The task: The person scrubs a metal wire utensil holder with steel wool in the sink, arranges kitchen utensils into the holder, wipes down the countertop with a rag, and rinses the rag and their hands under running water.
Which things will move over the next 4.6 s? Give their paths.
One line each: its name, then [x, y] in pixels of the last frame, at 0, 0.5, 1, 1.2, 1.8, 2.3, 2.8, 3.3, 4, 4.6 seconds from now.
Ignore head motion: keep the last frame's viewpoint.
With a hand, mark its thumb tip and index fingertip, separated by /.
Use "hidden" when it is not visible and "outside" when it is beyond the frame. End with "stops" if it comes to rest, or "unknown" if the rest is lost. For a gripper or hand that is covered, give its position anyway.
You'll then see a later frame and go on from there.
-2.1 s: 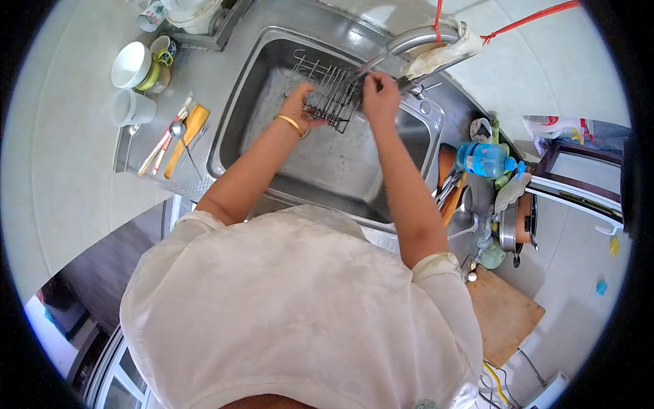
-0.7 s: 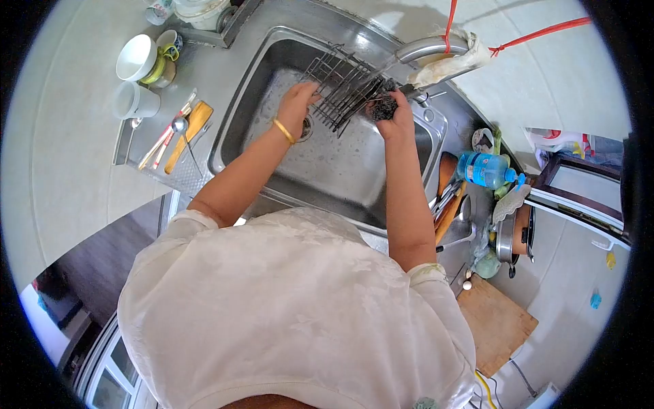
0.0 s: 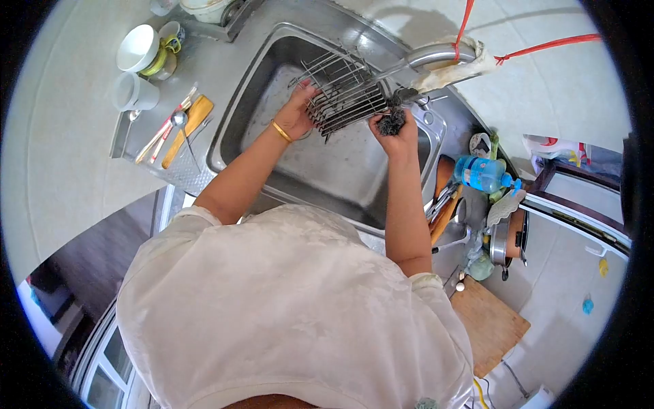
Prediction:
metal wire utensil holder: [345, 95] [356, 99] [342, 109] [348, 94] [344, 115] [349, 120] [342, 111] [334, 112] [344, 117] [344, 146]
steel wool scrubber: [391, 122] [352, 107] [371, 90] [343, 98] [375, 95] [383, 101] [334, 94] [368, 94] [383, 106] [347, 102]
left hand: [312, 88]/[315, 83] [335, 99]/[326, 104] [331, 103]/[322, 110] [327, 99]/[321, 106] [331, 104]/[329, 111] [340, 107]/[332, 113] [339, 112]/[319, 109] [340, 118]/[314, 109] [346, 122]/[320, 104] [349, 149]/[335, 123]
right hand: [400, 105]/[394, 106] [350, 115]/[355, 104] [370, 91]/[374, 89] [336, 106]/[340, 100] [374, 95]/[379, 90] [377, 97]/[383, 91] [340, 97]/[343, 91] [366, 92]/[372, 86] [379, 100]/[384, 92] [352, 108]/[349, 99]

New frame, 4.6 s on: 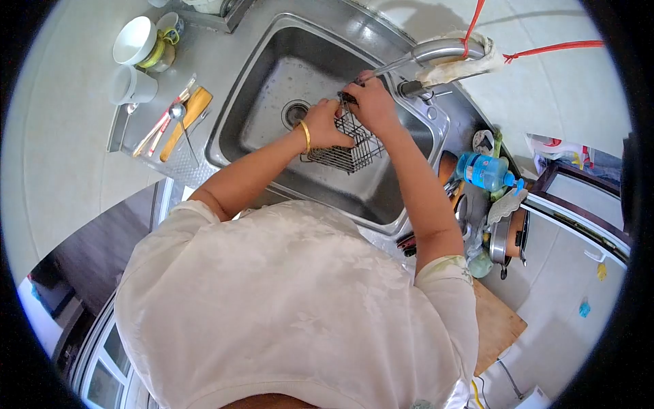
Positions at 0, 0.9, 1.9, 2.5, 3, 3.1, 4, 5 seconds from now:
metal wire utensil holder: [345, 140] [336, 145] [347, 124] [347, 121] [351, 116] [352, 118] [347, 91] [349, 87]
steel wool scrubber: [349, 95] [344, 98] [369, 86] [372, 89] [409, 103] [405, 106] [390, 140] [386, 132]
left hand: [351, 143]/[337, 117] [336, 142]/[328, 115] [344, 126]/[339, 97] [346, 120]/[349, 87] [343, 111]/[348, 68] [343, 109]/[351, 72] [327, 59]/[332, 71] [326, 63]/[341, 79]
right hand: [355, 101]/[351, 92] [348, 105]/[351, 96] [360, 87]/[363, 81] [370, 78]/[372, 77] [408, 89]/[412, 84] [401, 96]/[407, 90] [388, 119]/[395, 110] [388, 108]/[379, 106]

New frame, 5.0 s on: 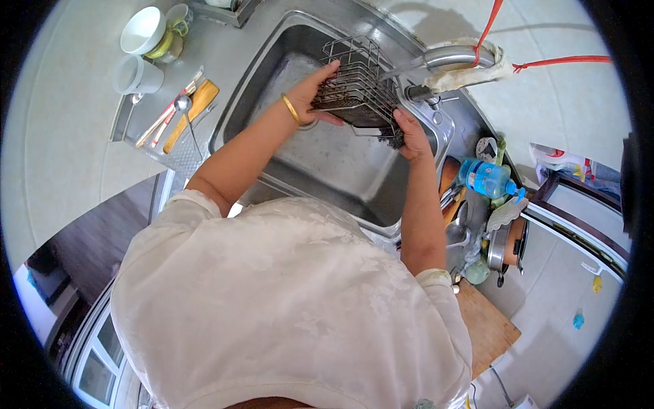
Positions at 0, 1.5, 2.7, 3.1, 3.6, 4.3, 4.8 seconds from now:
metal wire utensil holder: [357, 87] [354, 73] [329, 100] [316, 111] [314, 115] [341, 90] [343, 86]
steel wool scrubber: [391, 134] [392, 110] [356, 121] [347, 124] [347, 141] [357, 97] [365, 89]
left hand: [336, 62]/[350, 79] [347, 65]/[333, 60] [322, 100]/[313, 103] [309, 106]/[309, 110] [288, 93]/[293, 108] [334, 113]/[337, 112] [345, 110]/[345, 109]
right hand: [395, 111]/[385, 107] [393, 94]/[399, 91] [358, 108]/[359, 109] [345, 112]/[345, 112] [343, 127]/[344, 127] [358, 92]/[362, 88] [370, 85]/[376, 83]

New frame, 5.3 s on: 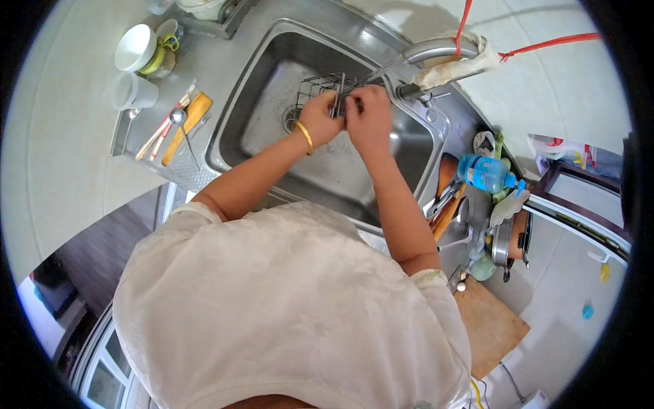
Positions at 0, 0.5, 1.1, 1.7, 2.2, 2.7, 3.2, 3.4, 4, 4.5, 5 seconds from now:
metal wire utensil holder: [335, 96] [328, 90] [331, 91] [337, 95] [337, 92] [320, 76] [322, 75] [335, 90] [336, 76] [335, 81] [334, 70]
steel wool scrubber: [355, 104] [355, 94] [352, 106] [374, 79] [377, 80] [350, 114] [347, 95] [363, 67] [350, 100] [363, 79] [385, 108]
left hand: [343, 116]/[343, 102] [340, 113]/[332, 107] [336, 111]/[329, 107] [339, 113]/[330, 110] [332, 111]/[325, 109] [314, 97]/[307, 97] [316, 96]/[309, 95] [326, 107]/[319, 106] [336, 102]/[328, 99] [337, 103]/[331, 97] [320, 86]/[312, 85]
right hand: [356, 99]/[360, 94] [352, 91]/[357, 86] [350, 101]/[356, 99] [373, 75]/[379, 73] [378, 74]/[383, 75] [360, 92]/[363, 93] [349, 86]/[352, 87] [365, 63]/[370, 62] [354, 89]/[359, 89] [356, 73]/[361, 71] [390, 93]/[395, 94]

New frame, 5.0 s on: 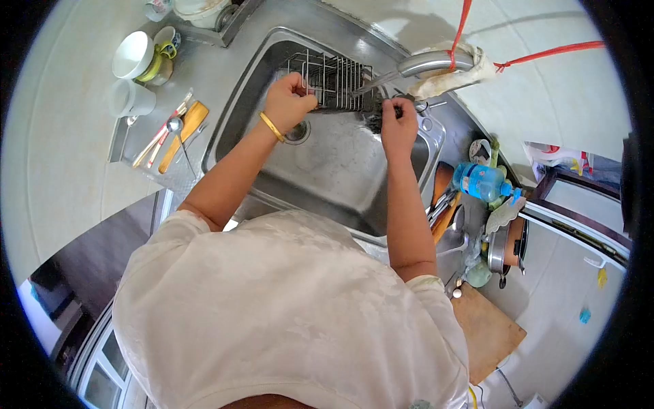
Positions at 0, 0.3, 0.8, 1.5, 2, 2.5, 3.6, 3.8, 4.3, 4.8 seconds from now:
metal wire utensil holder: [329, 82] [317, 88] [299, 81] [307, 80] [323, 86] [310, 76] [348, 123] [348, 120] [340, 105] [325, 88]
steel wool scrubber: [380, 119] [371, 93] [350, 109] [364, 103] [381, 99] [355, 117] [373, 166] [376, 163] [380, 127] [364, 118]
left hand: [315, 98]/[307, 96] [316, 116]/[308, 114] [301, 110]/[292, 109] [308, 106]/[299, 104] [325, 109]/[316, 106] [318, 102]/[310, 98] [307, 87]/[336, 99] [312, 84]/[335, 92] [319, 89]/[324, 86] [299, 72]/[298, 58]
right hand: [385, 104]/[390, 105] [368, 86]/[375, 86] [352, 89]/[357, 89] [364, 90]/[369, 87] [380, 90]/[387, 90] [358, 104]/[364, 102] [379, 156]/[372, 134] [376, 153]/[374, 134] [379, 108]/[386, 104] [356, 101]/[359, 95]

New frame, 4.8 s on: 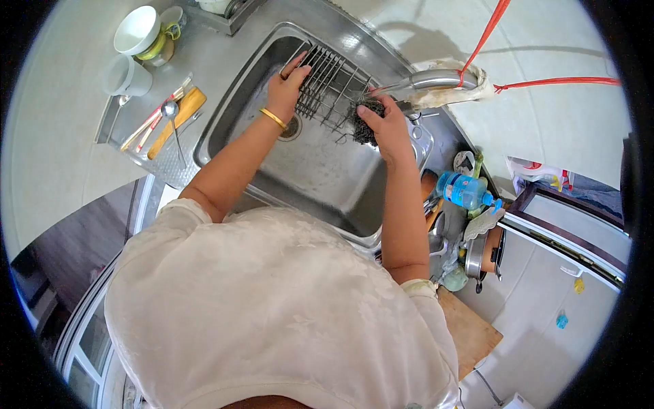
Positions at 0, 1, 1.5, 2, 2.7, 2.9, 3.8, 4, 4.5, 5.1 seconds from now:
metal wire utensil holder: [333, 89] [339, 103] [334, 106] [336, 101] [328, 114] [329, 119] [340, 117] [344, 117] [347, 111] [336, 102]
steel wool scrubber: [368, 122] [352, 111] [363, 91] [357, 101] [366, 104] [362, 101] [374, 108] [327, 116] [333, 108] [321, 106]
left hand: [309, 69]/[309, 56] [343, 84]/[348, 76] [347, 93]/[348, 77] [321, 69]/[328, 70] [297, 75]/[314, 80] [291, 79]/[310, 84] [296, 88]/[317, 92] [303, 81]/[329, 85] [320, 67]/[335, 72] [313, 57]/[327, 66]
right hand: [362, 105]/[364, 99] [354, 96]/[357, 94] [357, 84]/[362, 82] [353, 92]/[358, 91] [366, 94]/[370, 94] [368, 88]/[372, 87] [369, 116]/[378, 97] [331, 128]/[331, 110] [337, 111]/[332, 95] [322, 111]/[318, 96]

